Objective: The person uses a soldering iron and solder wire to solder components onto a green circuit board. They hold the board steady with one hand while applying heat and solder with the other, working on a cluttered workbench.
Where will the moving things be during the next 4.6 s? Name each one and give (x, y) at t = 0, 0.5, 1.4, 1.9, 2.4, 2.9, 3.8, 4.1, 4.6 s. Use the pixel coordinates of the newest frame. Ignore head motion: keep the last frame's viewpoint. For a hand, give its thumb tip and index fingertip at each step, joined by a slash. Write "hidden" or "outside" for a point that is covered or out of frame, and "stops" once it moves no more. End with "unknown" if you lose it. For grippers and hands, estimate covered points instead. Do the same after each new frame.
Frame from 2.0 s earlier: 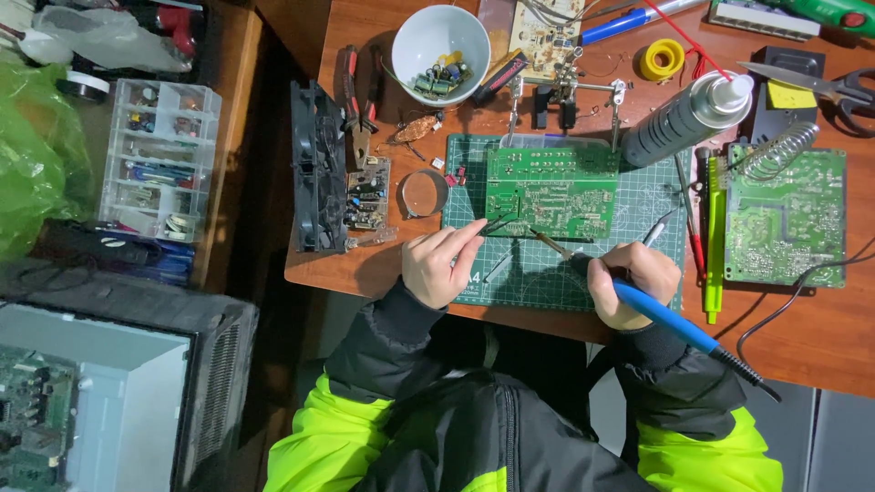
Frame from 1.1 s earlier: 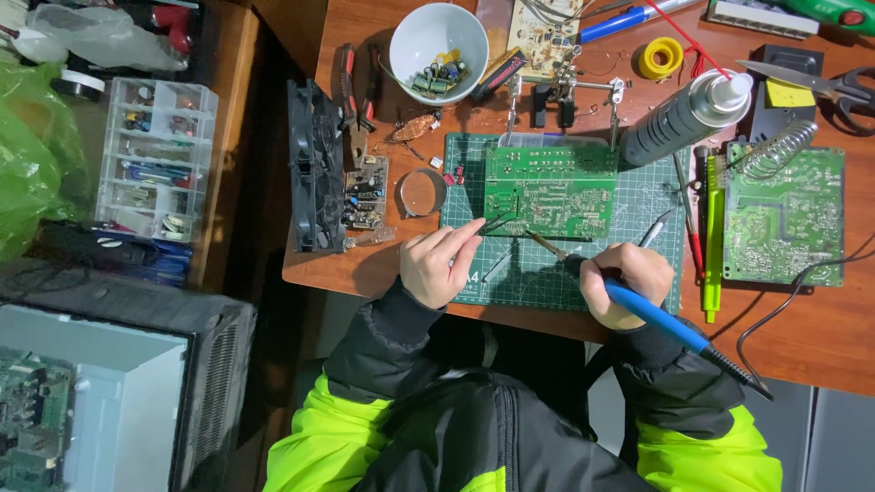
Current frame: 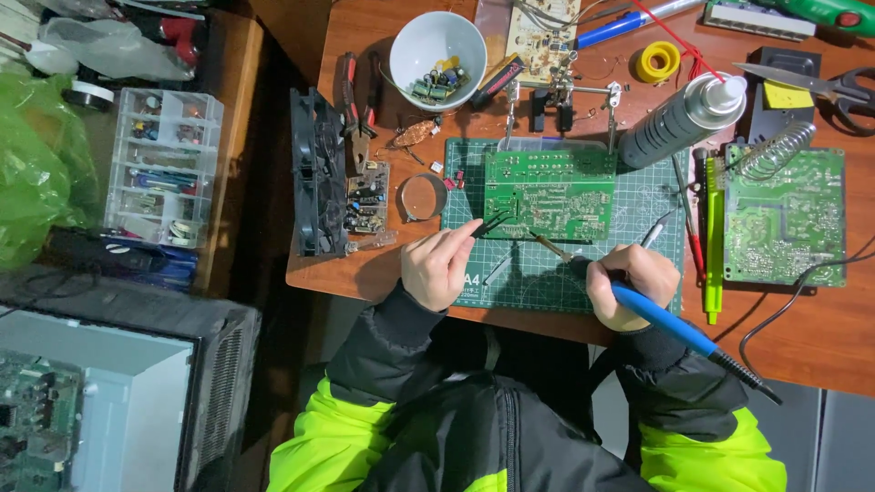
blue-handled soldering iron: (638, 302) (647, 307) (642, 303) (650, 319) (649, 320) (657, 316) (630, 298) (636, 296) (650, 310)
black tweezers: (479, 231) (476, 245) (474, 242) (507, 264) (521, 268) (513, 268) (467, 244) (464, 238) (459, 235)
left hand: (467, 239)/(483, 224) (457, 241)/(460, 255) (478, 245)/(458, 252) (510, 269)/(509, 264) (523, 274)/(523, 269) (513, 272)/(519, 267) (466, 250)/(474, 238) (461, 244)/(468, 231) (459, 241)/(462, 228)
right hand: (595, 256)/(600, 278) (603, 260)/(611, 283) (602, 254)/(603, 274) (622, 277)/(620, 283) (619, 275)/(618, 284) (629, 265)/(625, 279) (594, 252)/(596, 266) (604, 251)/(606, 266) (626, 264)/(623, 277)

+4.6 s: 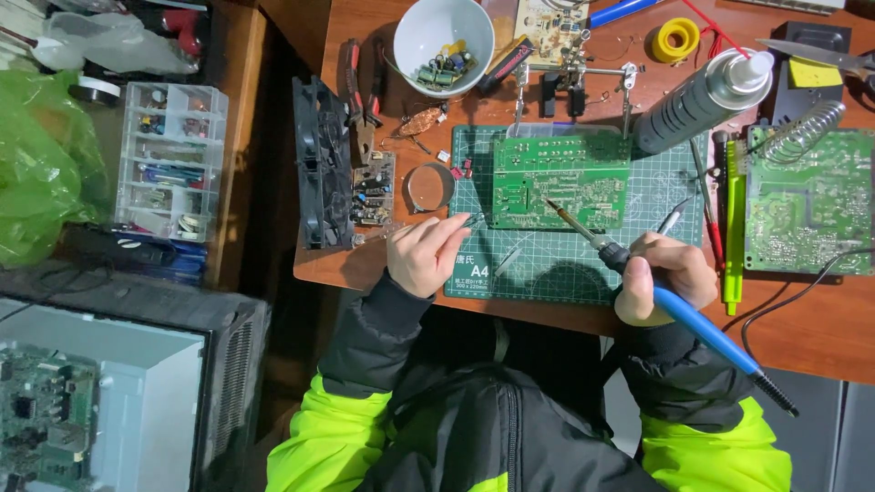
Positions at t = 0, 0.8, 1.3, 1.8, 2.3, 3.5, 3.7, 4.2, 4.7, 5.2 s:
blue-handled soldering iron: (666, 298) (686, 298) (679, 295) (675, 297) stops
black tweezers: (466, 224) (511, 227) (517, 225) stops
left hand: (466, 230)/(469, 216) (507, 233)/(517, 220) stops
right hand: (641, 250)/(637, 264) (654, 251)/(657, 266) (647, 247)/(647, 262) (641, 244)/(642, 265) (638, 246)/(639, 264) (627, 243)/(627, 262) stops

